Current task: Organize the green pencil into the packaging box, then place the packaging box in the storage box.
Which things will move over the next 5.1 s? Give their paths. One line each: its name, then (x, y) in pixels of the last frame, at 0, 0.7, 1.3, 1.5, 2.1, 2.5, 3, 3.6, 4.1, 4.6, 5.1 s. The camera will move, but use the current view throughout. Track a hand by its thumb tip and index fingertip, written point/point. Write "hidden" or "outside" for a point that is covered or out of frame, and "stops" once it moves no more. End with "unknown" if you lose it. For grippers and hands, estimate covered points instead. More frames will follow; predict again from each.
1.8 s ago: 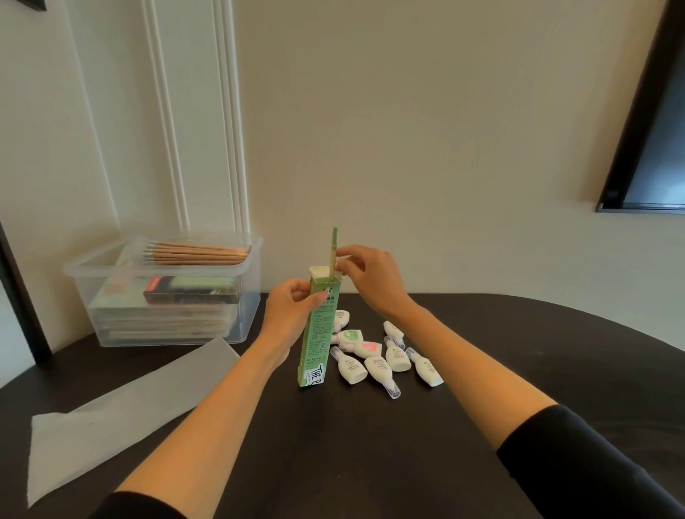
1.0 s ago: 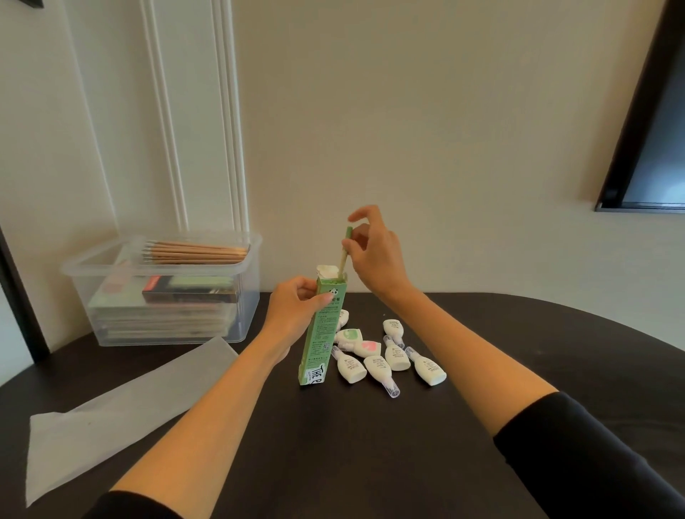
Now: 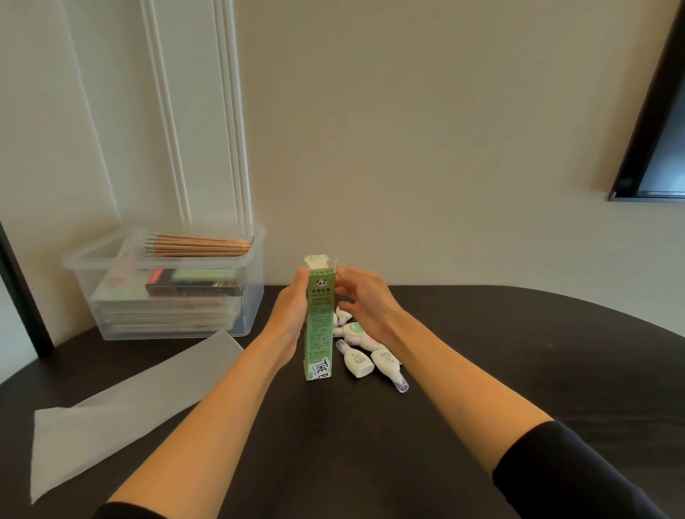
green pencil packaging box: (319, 321) (319, 321) (318, 325) (317, 326) (317, 327) (316, 329) (319, 328) (359, 304) (326, 239) (256, 221) (217, 218)
left hand: (303, 264)/(335, 277) (312, 266)/(334, 279) (306, 271)/(313, 280) (302, 270)/(315, 282) (314, 269)/(315, 271) (314, 268)/(315, 271) (313, 280)/(314, 272) (355, 334)/(333, 293) (306, 254)/(297, 237) (231, 228)/(221, 209) (187, 212)/(187, 209)
right hand: (335, 270)/(319, 274) (330, 265)/(314, 264) (319, 267)/(316, 270) (320, 269)/(318, 275) (323, 272)/(323, 280) (321, 272)/(322, 281) (328, 281)/(324, 278) (391, 253)/(399, 259) (376, 204)/(370, 218) (301, 226)/(303, 225) (251, 218)/(252, 222)

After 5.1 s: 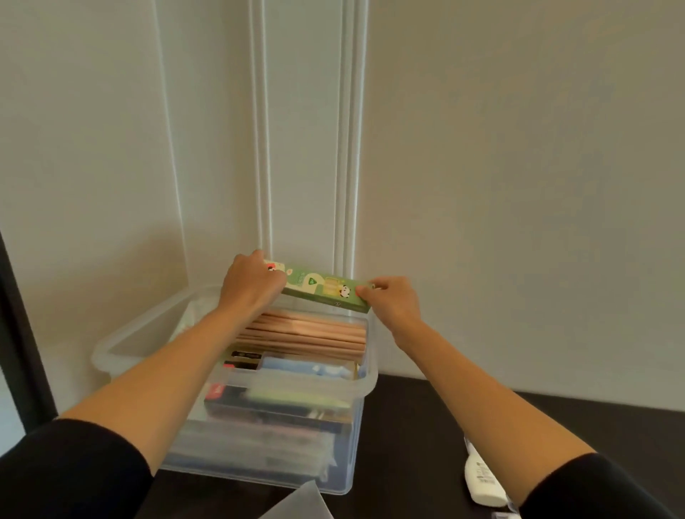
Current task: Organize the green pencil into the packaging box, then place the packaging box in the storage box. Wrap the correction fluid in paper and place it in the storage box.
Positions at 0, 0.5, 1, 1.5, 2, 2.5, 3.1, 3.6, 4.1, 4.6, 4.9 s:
green pencil packaging box: (312, 285) (302, 302) (308, 314) stops
translucent white paper bag: (300, 506) (300, 506) (300, 506) outside outside outside outside outside outside outside outside
left hand: (272, 273)/(271, 266) (264, 283)/(268, 294) (313, 299)/(314, 290) outside outside outside outside outside outside outside outside
right hand: (358, 286)/(357, 290) (343, 305)/(349, 297) (416, 334)/(416, 313) outside/(495, 485) outside outside outside outside outside outside outside

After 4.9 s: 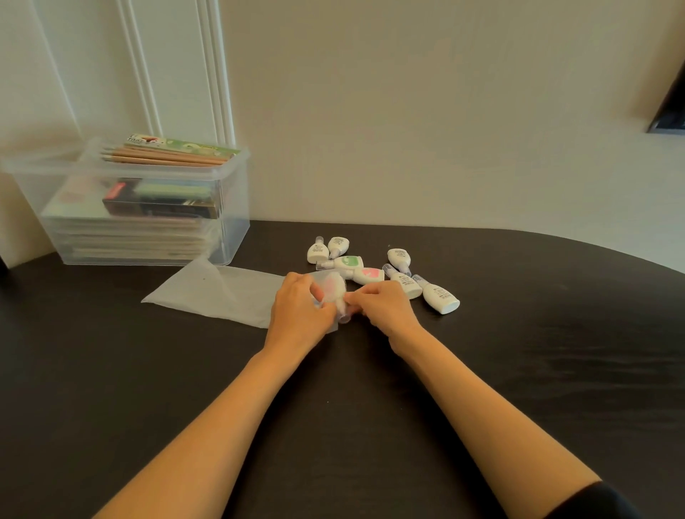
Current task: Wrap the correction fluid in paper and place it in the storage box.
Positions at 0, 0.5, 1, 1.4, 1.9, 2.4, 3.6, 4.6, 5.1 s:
translucent white paper bag: (248, 295) (246, 295) (245, 292) (243, 289) (265, 284) (309, 283) (315, 275) stops
white correction fluid bottle, blue label: hidden hidden hidden hidden hidden (312, 297) (324, 285) (306, 285) (297, 285)
white correction fluid bottle, pink label: (334, 290) (336, 293) (335, 301) (330, 299) (336, 308) (336, 307) (346, 302) (328, 297) (337, 293)
left hand: (328, 296)/(320, 295) (331, 305)/(324, 291) (324, 310)/(324, 289) (339, 301)/(314, 278) (348, 308)/(331, 281) (319, 315)/(307, 299) (338, 302)/(306, 286) (341, 304)/(315, 292) (329, 295)/(328, 298)
right hand: (346, 297)/(343, 303) (360, 303)/(350, 302) (350, 285)/(342, 279) (351, 292)/(339, 296) (357, 302)/(353, 306) (365, 309)/(363, 307) (371, 305)/(364, 283) (346, 313)/(353, 315) (374, 282)/(375, 293)

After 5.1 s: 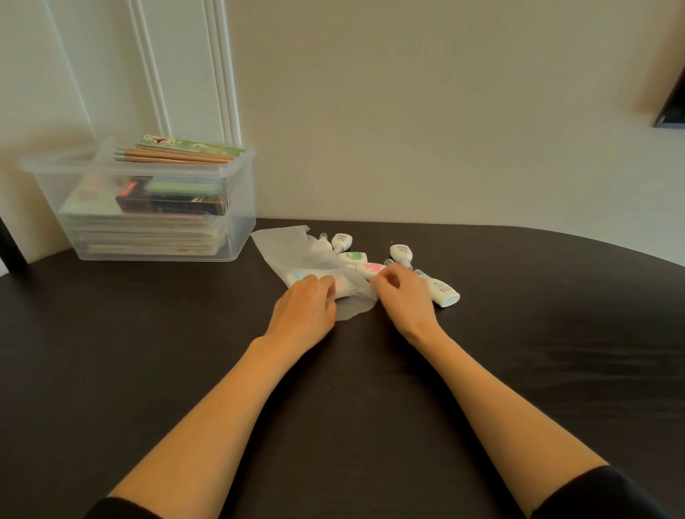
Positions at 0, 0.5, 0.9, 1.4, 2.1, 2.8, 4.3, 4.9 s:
white correction fluid bottle, pink label: (339, 286) (336, 285) (336, 285) (330, 281) (331, 282) (321, 279) (320, 266) (320, 266)
white correction fluid bottle, green label: (402, 277) (398, 277) (397, 261) (370, 296) (374, 303) (341, 304) hidden hidden
left hand: (331, 287)/(330, 291) (325, 295)/(328, 296) (319, 288)/(321, 295) (313, 281)/(315, 290) (337, 307)/(319, 299) (324, 309)/(320, 309) (309, 287)/(302, 283) (304, 285)/(309, 285)
right hand: (375, 275)/(376, 286) (389, 282)/(405, 259) (416, 257)/(411, 253) (380, 286)/(381, 286) (386, 294)/(386, 294) (350, 314)/(355, 304) (375, 284)/(375, 294) (372, 275)/(374, 265)

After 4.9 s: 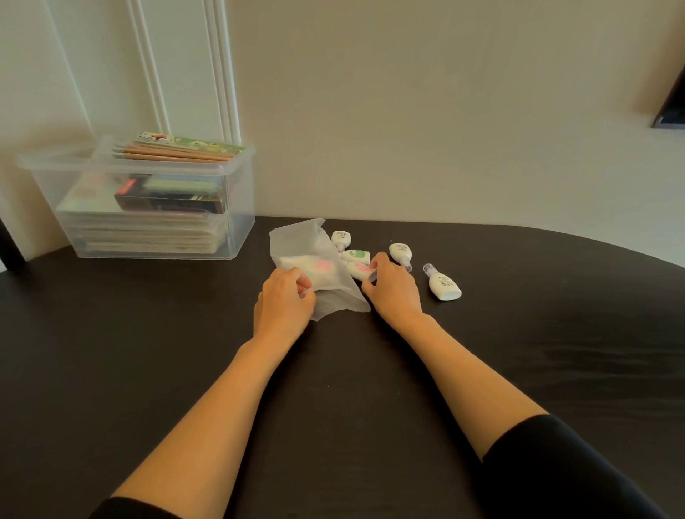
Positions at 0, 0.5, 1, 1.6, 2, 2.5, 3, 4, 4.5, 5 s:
translucent white paper bag: (314, 268) (313, 267) (307, 265) (309, 266) (319, 269) (324, 271) (325, 270) (314, 266) (317, 268) (327, 278)
white correction fluid bottle, pink label: (361, 270) (371, 260) (331, 293) (327, 299) (327, 280) (332, 276) (343, 274) (336, 273) (340, 272) (343, 280)
white correction fluid bottle, green label: (443, 285) (443, 285) (443, 285) (443, 285) (443, 285) (443, 285) (417, 290) (339, 298) (317, 289) (314, 296)
left hand: (304, 284)/(308, 283) (305, 276)/(306, 281) (309, 276)/(306, 283) (338, 312)/(325, 290) (320, 287)/(300, 275) (292, 287)/(303, 277) (323, 286)/(325, 271) (323, 285)/(321, 288) (329, 293)/(308, 296) (324, 297)/(299, 289)
right hand: (371, 274)/(373, 264) (385, 259)/(376, 249) (333, 296)/(340, 282) (355, 292)/(360, 301) (350, 314)/(360, 315) (411, 260)/(419, 254) (409, 281)/(420, 286) (345, 294)/(350, 297) (362, 298)/(367, 298) (355, 282)/(368, 296)

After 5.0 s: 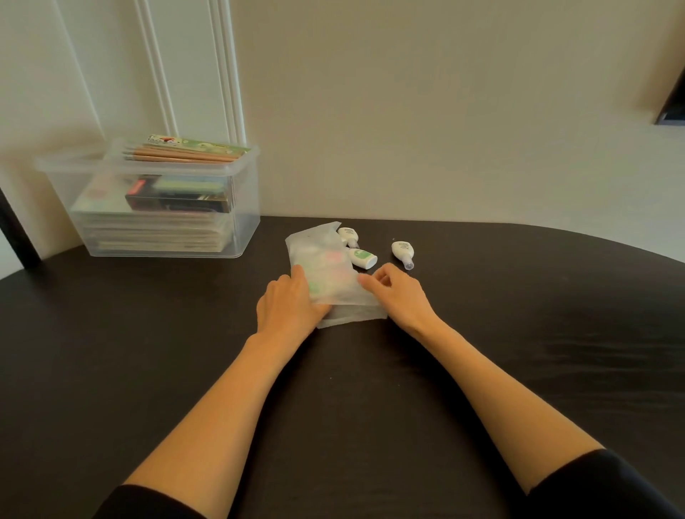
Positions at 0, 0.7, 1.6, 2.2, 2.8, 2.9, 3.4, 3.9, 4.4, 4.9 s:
translucent white paper bag: (330, 275) (351, 283) (360, 281) (359, 282) (360, 280) (360, 280) (358, 280) (353, 280) (349, 279) (341, 281)
white correction fluid bottle, blue label: hidden (318, 267) (322, 261) (319, 260) hidden hidden hidden (314, 254) (308, 258) (301, 261)
white correction fluid bottle, green label: (308, 263) (334, 287) (336, 278) (334, 281) (335, 279) (334, 280) (332, 279) (328, 275) stops
white correction fluid bottle, pink label: (346, 276) (367, 276) (369, 274) (366, 271) (367, 270) (368, 271) (365, 271) (361, 270) stops
white correction fluid bottle, green label: (316, 289) (371, 296) (369, 286) (370, 286) (375, 284) (375, 284) (374, 284) (370, 282) stops
left hand: (327, 293)/(303, 286) (303, 266)/(298, 256) (309, 256)/(306, 261) (317, 263)/(310, 261) (309, 259)/(317, 232) (309, 258)/(315, 234) (316, 245)/(309, 242) (317, 253)/(294, 245) (295, 244)/(277, 250) (270, 236)/(264, 249)
right hand: (357, 279)/(370, 292) (425, 268)/(419, 251) (389, 284)/(384, 272) (383, 291)/(381, 266) (383, 295)/(380, 265) (382, 297)/(380, 266) (380, 293)/(379, 265) (383, 291)/(382, 261) (384, 290)/(386, 267) (381, 295)/(354, 264)

